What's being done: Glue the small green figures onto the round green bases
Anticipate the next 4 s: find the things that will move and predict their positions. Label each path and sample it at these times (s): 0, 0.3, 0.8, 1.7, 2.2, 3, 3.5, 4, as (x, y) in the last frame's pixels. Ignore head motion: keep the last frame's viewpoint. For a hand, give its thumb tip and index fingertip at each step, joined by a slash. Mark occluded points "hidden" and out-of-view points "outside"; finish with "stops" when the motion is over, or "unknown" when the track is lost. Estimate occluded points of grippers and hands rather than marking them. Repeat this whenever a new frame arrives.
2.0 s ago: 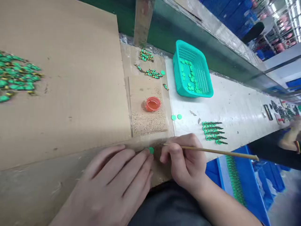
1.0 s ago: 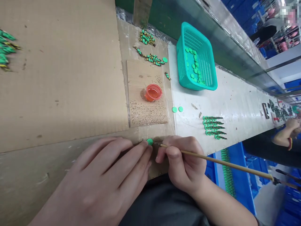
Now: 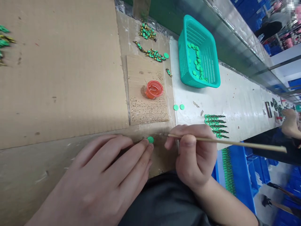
thin wooden glue brush: (223, 142) (235, 68) (199, 61) (217, 121) (206, 144) (206, 145) (249, 89) (205, 60)
right hand: (185, 137)/(176, 141) (171, 78)/(174, 92) (157, 73)/(164, 88) (167, 121)/(168, 128) (157, 141)/(163, 151) (156, 143)/(162, 151) (189, 88)/(189, 99) (159, 75)/(165, 89)

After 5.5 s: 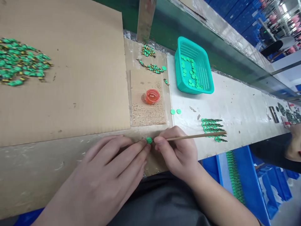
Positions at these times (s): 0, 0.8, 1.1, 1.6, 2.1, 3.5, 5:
thin wooden glue brush: (190, 137) (193, 138) (197, 145) (186, 190) (193, 175) (209, 188) (183, 137)
round green base: (149, 140) (150, 140) (149, 140) (151, 152) (148, 151) (148, 151) (154, 148)
small green and gold figure: hidden hidden hidden hidden hidden (169, 192) (155, 148)
left hand: (141, 166)/(149, 154) (141, 166)/(149, 152) (140, 165)/(151, 150) (143, 168)/(152, 162) outside (185, 212)/(163, 189) (152, 152)/(154, 152)
right hand: (154, 140)/(159, 149) (154, 139)/(159, 148) (156, 143)/(159, 150) (163, 163)/(151, 156) (175, 160)/(164, 157) (161, 201)/(161, 203) (169, 144)/(164, 150)

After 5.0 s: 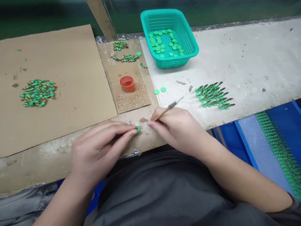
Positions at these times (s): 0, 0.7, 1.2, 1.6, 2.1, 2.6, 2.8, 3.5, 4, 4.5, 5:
thin wooden glue brush: (165, 112) (146, 102) (144, 108) (153, 114) (156, 121) (150, 115) (182, 109) (250, 118) hidden hidden (217, 87)
round green base: (139, 129) (138, 130) (138, 131) (138, 131) (138, 132) (138, 133) (137, 130) (181, 121) hidden hidden hidden
small green and gold figure: (137, 127) (137, 128) (136, 129) (136, 130) (136, 130) (135, 131) (133, 130) (180, 118) hidden hidden hidden
round green base: (164, 89) (164, 89) (164, 89) (164, 89) (164, 89) (164, 89) (164, 89) (164, 89) (164, 89) (150, 104) (132, 123)
left hand: (134, 131)/(136, 131) (134, 129)/(136, 128) (133, 130)/(136, 130) (133, 130)/(134, 132) (133, 132)/(135, 133) (131, 133)/(134, 133) (129, 131)/(131, 131) (182, 117)/(178, 120) (215, 104)/(212, 105) (166, 91)/(159, 91) (129, 128)/(131, 127)
right hand: (147, 121)/(149, 128) (132, 126)/(135, 133) (133, 124)/(137, 132) (134, 130)/(134, 137) (133, 133)/(133, 140) (134, 129)/(137, 136) (157, 121)/(161, 126) (229, 142)/(256, 104) unknown

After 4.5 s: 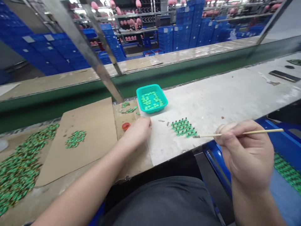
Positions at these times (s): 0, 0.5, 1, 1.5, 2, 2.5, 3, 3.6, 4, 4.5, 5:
thin wooden glue brush: (239, 133) (159, 129) (129, 114) (128, 115) (128, 115) (138, 137) (138, 146) (133, 142) (125, 112) (126, 113) (131, 125)
round green base: (140, 139) (127, 153) (127, 154) (130, 155) (130, 154) (129, 153) (131, 153) (130, 153) (131, 154) (132, 154) (129, 153)
left hand: (154, 128)/(149, 128) (125, 157)/(127, 157) (123, 168)/(131, 162) (124, 173)/(133, 167) (123, 171)/(132, 166) (122, 170)/(132, 163) (127, 173)/(133, 160) (126, 171)/(132, 159) (126, 172)/(133, 165) (128, 174)/(134, 165) (124, 169)/(131, 160)
right hand: (220, 130)/(230, 137) (146, 131)/(151, 134) (120, 123)/(124, 126) (120, 123)/(124, 128) (120, 123)/(124, 127) (128, 144)/(128, 147) (127, 152)/(127, 156) (126, 147)/(125, 150) (116, 121)/(123, 126) (118, 123)/(124, 127) (121, 133)/(124, 138)

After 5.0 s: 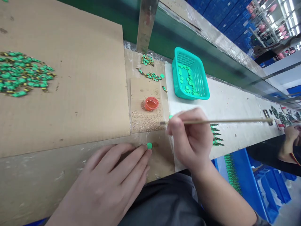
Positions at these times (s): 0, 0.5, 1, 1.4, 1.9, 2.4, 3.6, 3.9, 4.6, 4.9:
thin wooden glue brush: (215, 122) (193, 150) (192, 151) (208, 149) (179, 193) (192, 179) (209, 203) (212, 194) (194, 159) (207, 148)
round green base: (150, 146) (150, 145) (150, 145) (150, 145) (148, 154) stops
small green and gold figure: hidden hidden hidden hidden hidden hidden (51, 127) (177, 187) (158, 160) (155, 156)
left hand: (141, 171)/(149, 157) (143, 172)/(151, 154) (143, 171)/(153, 156) (144, 169)/(153, 151) (145, 167)/(154, 161) outside (55, 143)/(49, 121) (193, 198)/(153, 178) (171, 169)/(146, 154) (156, 158)/(150, 154)
right hand: (169, 120)/(170, 130) (155, 150)/(160, 156) (155, 151)/(160, 158) (175, 142)/(168, 141) (165, 174)/(158, 178) (180, 169)/(171, 168) (187, 179)/(177, 189) (179, 186)/(173, 180) (193, 151)/(188, 131) (199, 148)/(205, 146)

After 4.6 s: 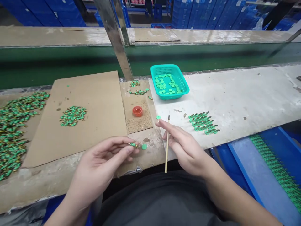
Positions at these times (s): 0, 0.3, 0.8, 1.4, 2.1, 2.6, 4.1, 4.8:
thin wooden glue brush: (167, 143) (169, 131) (166, 129) (171, 134) (158, 126) (156, 126) (161, 138) (155, 135)
small green and gold figure: (135, 145) (141, 147) (143, 145) (148, 144) (149, 146) (149, 146) hidden hidden
left hand: (136, 146)/(132, 145) (140, 147)/(140, 146) (141, 147)/(143, 146) (145, 151)/(150, 148) (147, 146)/(149, 146) (147, 145)/(148, 146) (145, 147)/(148, 147) (143, 148)/(146, 149)
right hand: (169, 138)/(155, 122) (163, 132)/(165, 129) (158, 137)/(158, 145) (160, 140)/(159, 145) (147, 139)/(150, 149) (145, 140)/(149, 149) (147, 146)/(148, 152) (143, 146)/(147, 153)

